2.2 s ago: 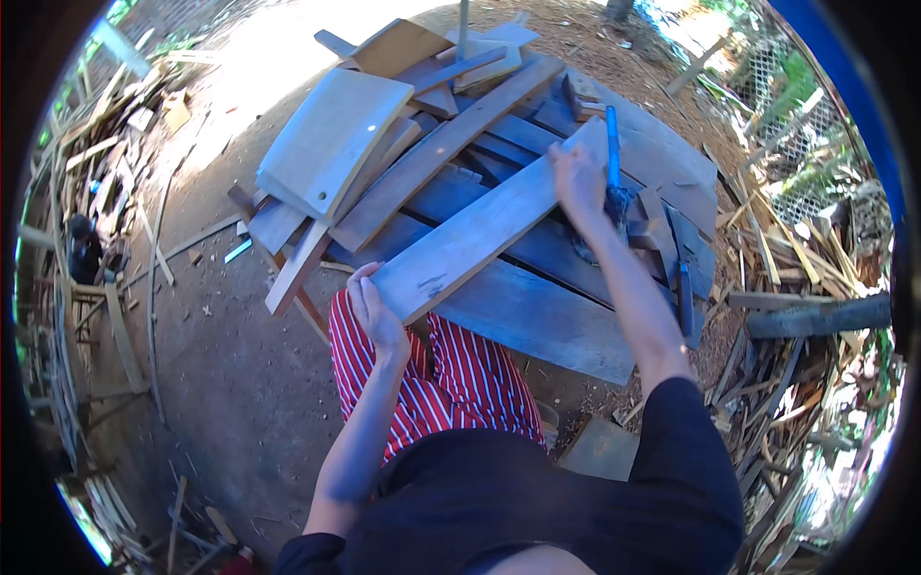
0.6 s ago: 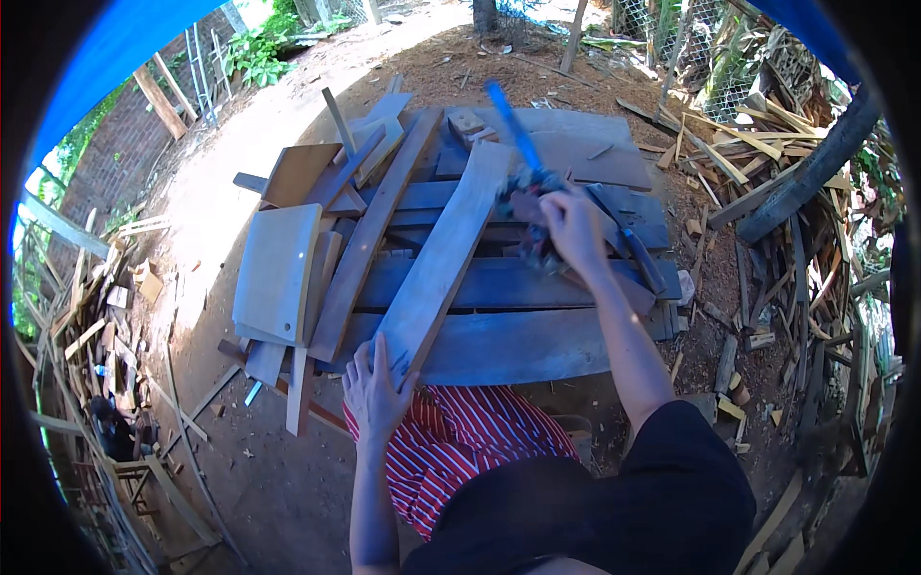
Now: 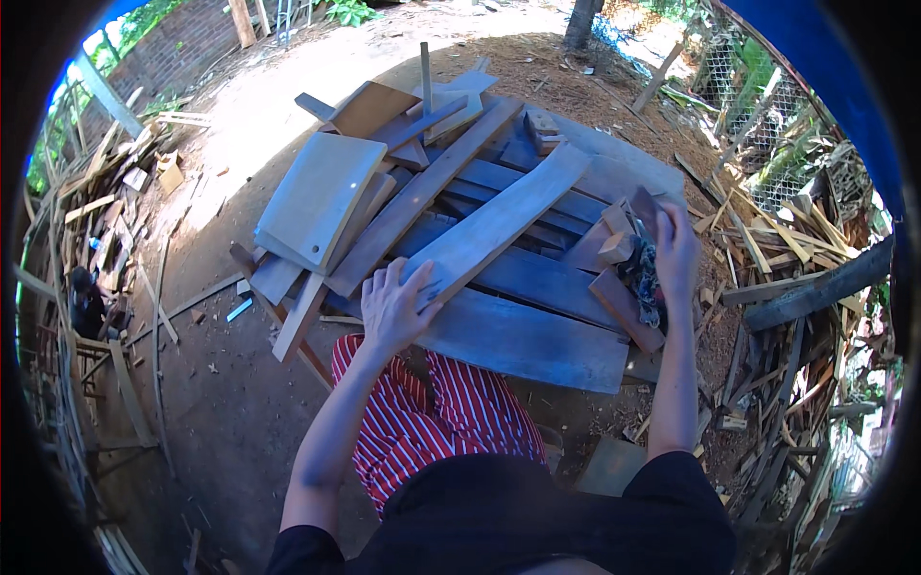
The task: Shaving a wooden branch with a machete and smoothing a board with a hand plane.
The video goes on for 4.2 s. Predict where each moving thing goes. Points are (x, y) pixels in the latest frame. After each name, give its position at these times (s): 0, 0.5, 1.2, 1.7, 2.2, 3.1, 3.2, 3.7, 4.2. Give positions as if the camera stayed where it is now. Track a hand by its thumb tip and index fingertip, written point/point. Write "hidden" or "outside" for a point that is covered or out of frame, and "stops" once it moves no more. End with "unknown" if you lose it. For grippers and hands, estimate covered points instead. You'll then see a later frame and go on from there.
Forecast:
small piece of sandpaper: (645, 206) (538, 202) (494, 234) (557, 191) (500, 228) (495, 225) (495, 225) (553, 177) (514, 193)
left hand: (435, 304)/(430, 264) (479, 271)/(463, 214) (487, 266)/(468, 211) (495, 260)/(477, 206) (490, 261)/(469, 208) (514, 248)/(477, 212) stops
right hand: (661, 213)/(661, 208) (547, 218)/(543, 196) (509, 234)/(504, 217) (559, 202)/(558, 190) (510, 240)/(505, 222) (531, 194)/(529, 191) (518, 198)/(517, 196) (545, 184)/(546, 188) (536, 192)/(535, 190)

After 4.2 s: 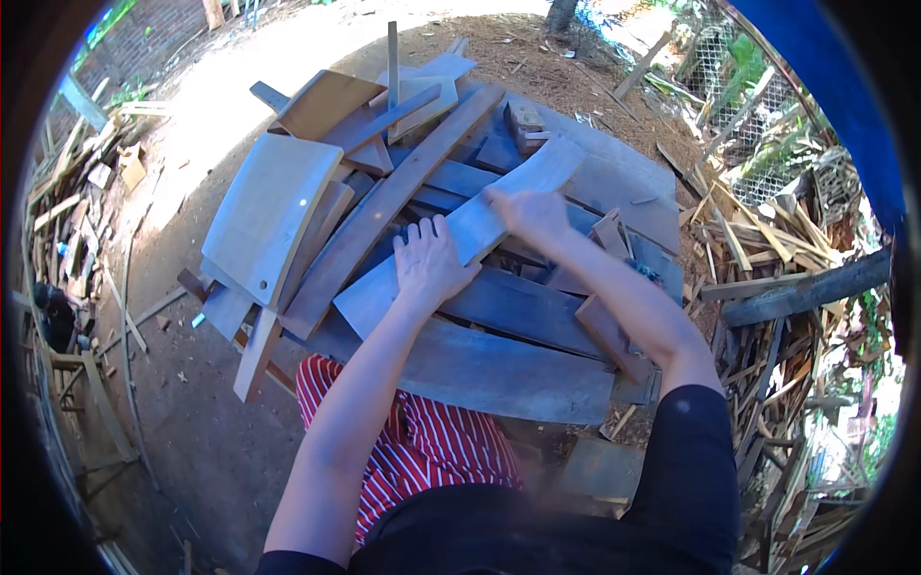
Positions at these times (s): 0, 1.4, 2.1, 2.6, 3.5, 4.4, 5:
pale flat wooden board: (469, 230) (479, 227) (483, 226) (477, 225) (466, 223) (481, 222) (552, 232)
small piece of sandpaper: (489, 197) (569, 161) (579, 153) (548, 174) (484, 222) (516, 254) (526, 292)
left hand: (480, 264)/(444, 222) (480, 266)/(459, 205) (477, 264)/(456, 204) unknown
right hand: (514, 197)/(512, 193) (583, 175)/(571, 156) (567, 176)/(564, 168) (531, 167)/(526, 164) (511, 226)/(495, 214) (521, 279)/(516, 249) (535, 317)/(532, 285)

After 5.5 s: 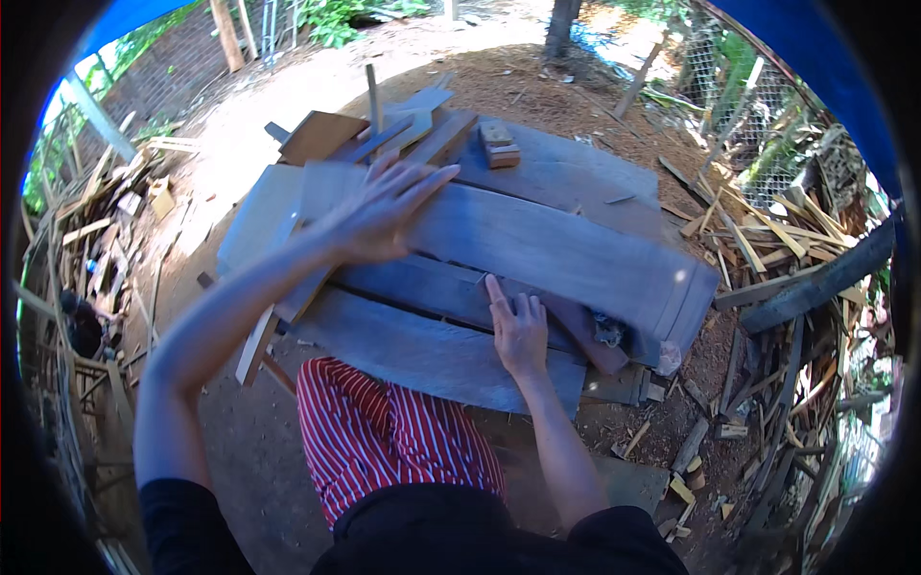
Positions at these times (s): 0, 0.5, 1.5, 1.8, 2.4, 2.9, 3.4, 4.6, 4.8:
pale flat wooden board: (504, 241) (399, 250) (423, 254) (422, 247) (420, 254) (422, 252) (426, 254) (425, 254) (430, 242)
small piece of sandpaper: (489, 286) (491, 288) (484, 273) (430, 248) (464, 207) (492, 169) (516, 149) (488, 175) (406, 263)
left hand: (412, 238)/(453, 169) (400, 211)/(435, 231) (425, 289)/(406, 239) (430, 284)/(394, 237) (436, 285)/(398, 238) (435, 285)/(400, 240) (437, 284)/(401, 237) (398, 257)/(385, 236) (390, 256)/(373, 223)
right hand: (496, 307)/(495, 278) (501, 307)/(495, 278) (489, 291)/(488, 260) (450, 256)/(435, 233) (480, 222)/(471, 201) (504, 189)/(491, 167) (516, 169)/(504, 150) (478, 201)/(468, 180) (426, 263)/(404, 243)

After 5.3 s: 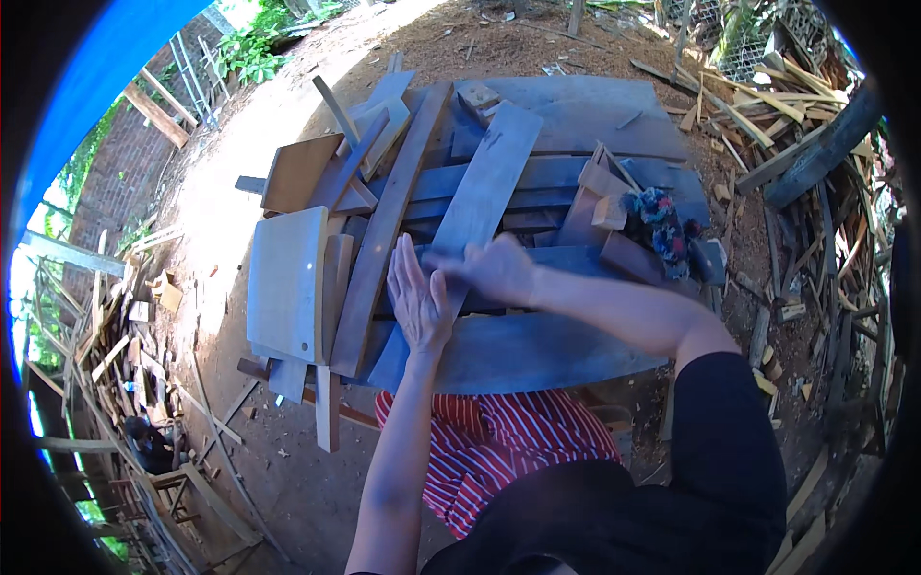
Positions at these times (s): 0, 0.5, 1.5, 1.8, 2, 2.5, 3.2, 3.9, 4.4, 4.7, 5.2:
small piece of sandpaper: (439, 262) (506, 205) (513, 109) (498, 197) (507, 110) (503, 131) (516, 103) (490, 196) (497, 176) (517, 98) (516, 104)
left hand: (443, 268)/(405, 237) (483, 281)/(449, 235) (481, 277)/(447, 233) (483, 279)/(449, 236) (482, 275)/(447, 233) (484, 276)/(432, 236) (488, 279)/(433, 240) (469, 275)/(431, 243) (471, 272)/(432, 242) stops
right hand: (468, 253)/(437, 244) (531, 211)/(508, 188) (523, 139)/(514, 117) (507, 203)/(495, 175) (514, 142)/(505, 121) (512, 150)/(500, 131) (515, 125)/(509, 106) (501, 205)/(487, 179) (502, 193)/(494, 166) (522, 114)/(519, 94) (520, 129)/(515, 109)

